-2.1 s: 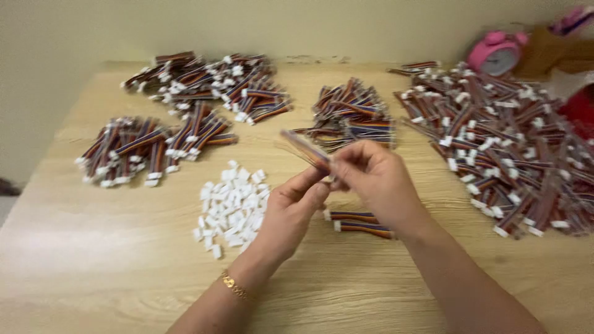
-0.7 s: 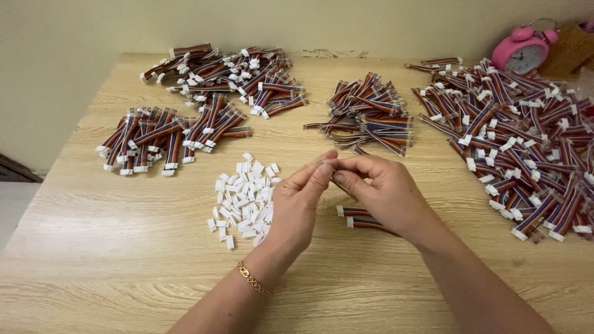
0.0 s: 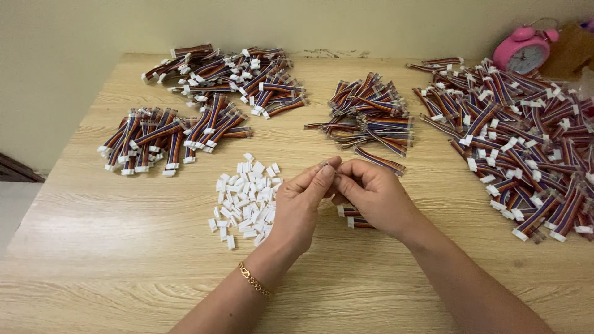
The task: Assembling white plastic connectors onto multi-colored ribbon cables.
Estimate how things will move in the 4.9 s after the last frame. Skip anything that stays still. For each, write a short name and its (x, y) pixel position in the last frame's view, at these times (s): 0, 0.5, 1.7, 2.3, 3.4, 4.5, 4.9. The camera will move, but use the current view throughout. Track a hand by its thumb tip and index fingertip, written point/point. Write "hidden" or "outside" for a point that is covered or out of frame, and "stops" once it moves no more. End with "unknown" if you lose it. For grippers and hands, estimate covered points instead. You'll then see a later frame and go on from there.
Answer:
multi-colored ribbon cable: (342, 183) (343, 189) (345, 184) (343, 184) (343, 181) (365, 161) (356, 170)
left hand: (329, 168)/(335, 158) (333, 168)/(339, 157) (316, 161)/(331, 166) (329, 165)/(332, 169) (333, 170)/(334, 169) (281, 168)/(274, 165) (320, 161)/(313, 145)
right hand: (332, 180)/(326, 183) (334, 181)/(327, 182) (341, 179)/(335, 181) (342, 182)/(337, 185) (338, 183)/(334, 187) (365, 162)/(357, 166) (359, 171)/(355, 178)

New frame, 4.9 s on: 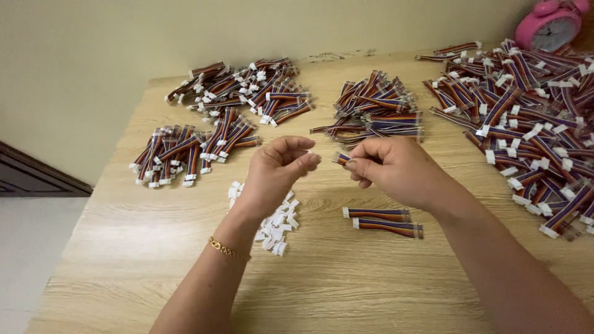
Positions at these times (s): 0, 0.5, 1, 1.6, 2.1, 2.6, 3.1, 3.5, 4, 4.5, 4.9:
multi-colored ribbon cable: (351, 164) (343, 172) (343, 175) (343, 175) (343, 174) (344, 174) (346, 172) (356, 175) (347, 177) (351, 175) (354, 175)
left hand: (317, 158)/(311, 143) (317, 167)/(325, 151) (318, 169)/(327, 155) (318, 169)/(329, 156) (318, 169)/(329, 156) (318, 169)/(328, 157) (323, 172)/(328, 158) (323, 173)/(328, 158) (326, 174)/(328, 160) (325, 173)/(330, 167) (325, 172)/(334, 167)
right hand: (354, 165)/(351, 172) (348, 175)/(350, 184) (348, 179)/(349, 188) (349, 180)/(350, 191) (347, 180)/(349, 191) (348, 179)/(350, 190) (351, 176)/(356, 186) (352, 180)/(356, 187) (349, 181)/(349, 191) (349, 181)/(347, 188) (349, 179)/(355, 189)

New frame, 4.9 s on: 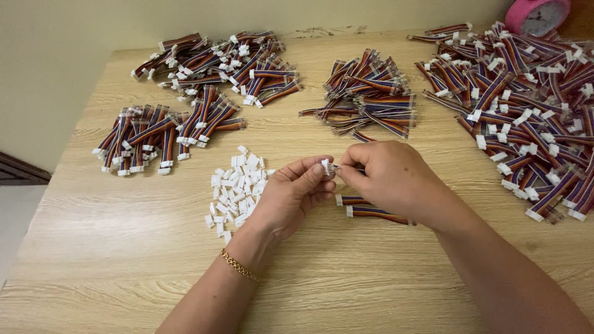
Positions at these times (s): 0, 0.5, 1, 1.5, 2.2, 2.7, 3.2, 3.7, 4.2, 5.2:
left hand: (319, 164)/(328, 159) (321, 166)/(328, 158) (319, 165)/(327, 157) (318, 163)/(325, 157) (320, 164)/(326, 157) (324, 166)/(326, 158) (323, 166)/(329, 159) (323, 165)/(329, 158) (330, 163)/(333, 159) (331, 152)/(337, 149)
right hand: (345, 172)/(351, 182) (347, 168)/(352, 180) (347, 171)/(352, 181) (344, 172)/(347, 181) (348, 171)/(351, 179) (347, 173)/(354, 181) (345, 172)/(353, 178) (345, 172)/(350, 182) (336, 164)/(335, 175) (334, 157)/(338, 163)

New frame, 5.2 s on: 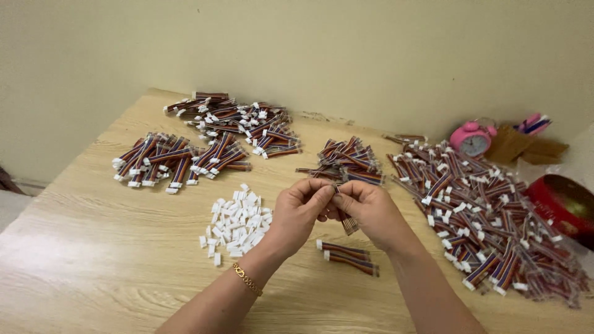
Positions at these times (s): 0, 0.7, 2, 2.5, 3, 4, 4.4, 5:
left hand: (330, 187)/(334, 188) (330, 191)/(334, 192) (323, 190)/(331, 191) (326, 199)/(333, 187) (324, 198)/(330, 188) (326, 200)/(333, 191) (330, 204)/(333, 193) (331, 205)/(335, 194)
right hand: (331, 192)/(332, 199) (335, 198)/(332, 199) (339, 199)/(339, 202) (345, 207)/(342, 207) (347, 212)/(346, 216) (346, 212)/(345, 216) (347, 214)/(347, 219) (348, 216)/(348, 222)

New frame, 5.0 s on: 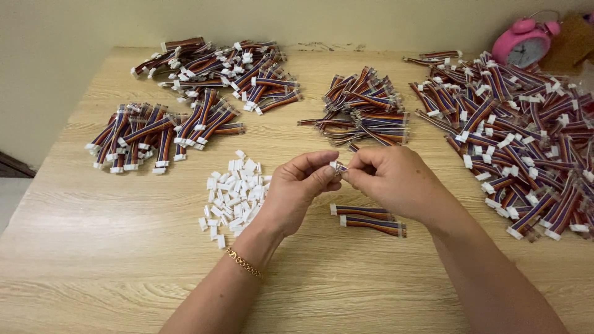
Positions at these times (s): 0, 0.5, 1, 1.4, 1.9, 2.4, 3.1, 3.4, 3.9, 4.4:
left hand: (331, 168)/(334, 153) (332, 171)/(337, 161) (332, 171)/(338, 164) (331, 169)/(339, 163) (330, 168)/(337, 165) (332, 170)/(338, 164) (334, 173)/(341, 167) (337, 177)/(341, 171) (335, 177)/(340, 171) (334, 174)/(339, 167)

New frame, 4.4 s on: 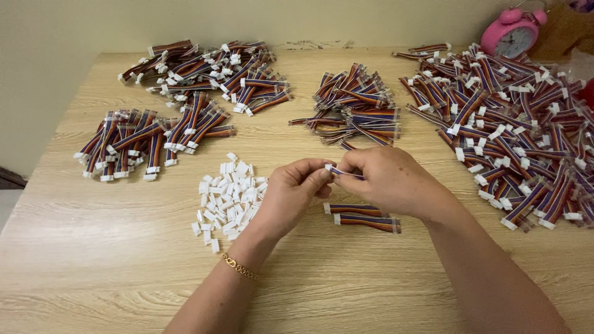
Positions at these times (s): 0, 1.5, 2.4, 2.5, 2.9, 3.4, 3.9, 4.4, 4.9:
multi-colored ribbon cable: (351, 174) (358, 183) (338, 203) stops
white plastic connector: (329, 167) (328, 173) (316, 199) stops
multi-colored ribbon cable: (348, 146) (348, 146) (334, 172) (332, 167) (326, 164) (331, 173) (335, 175) (331, 172) (341, 161)
left hand: (326, 172)/(331, 164) (326, 182)/(328, 172) (343, 177)/(351, 165) (341, 174)/(346, 173) (330, 162)/(335, 160) (305, 149)/(310, 151) (320, 151)/(322, 148) (314, 157)/(318, 160) (270, 137)/(264, 129)
right hand: (341, 183)/(351, 188) (380, 161)/(365, 158) (351, 175)/(341, 176) (349, 175)/(339, 178) (335, 170)/(330, 177) (346, 180)/(343, 186) (321, 162)/(312, 158) (328, 171)/(326, 175) (342, 162)/(337, 162)

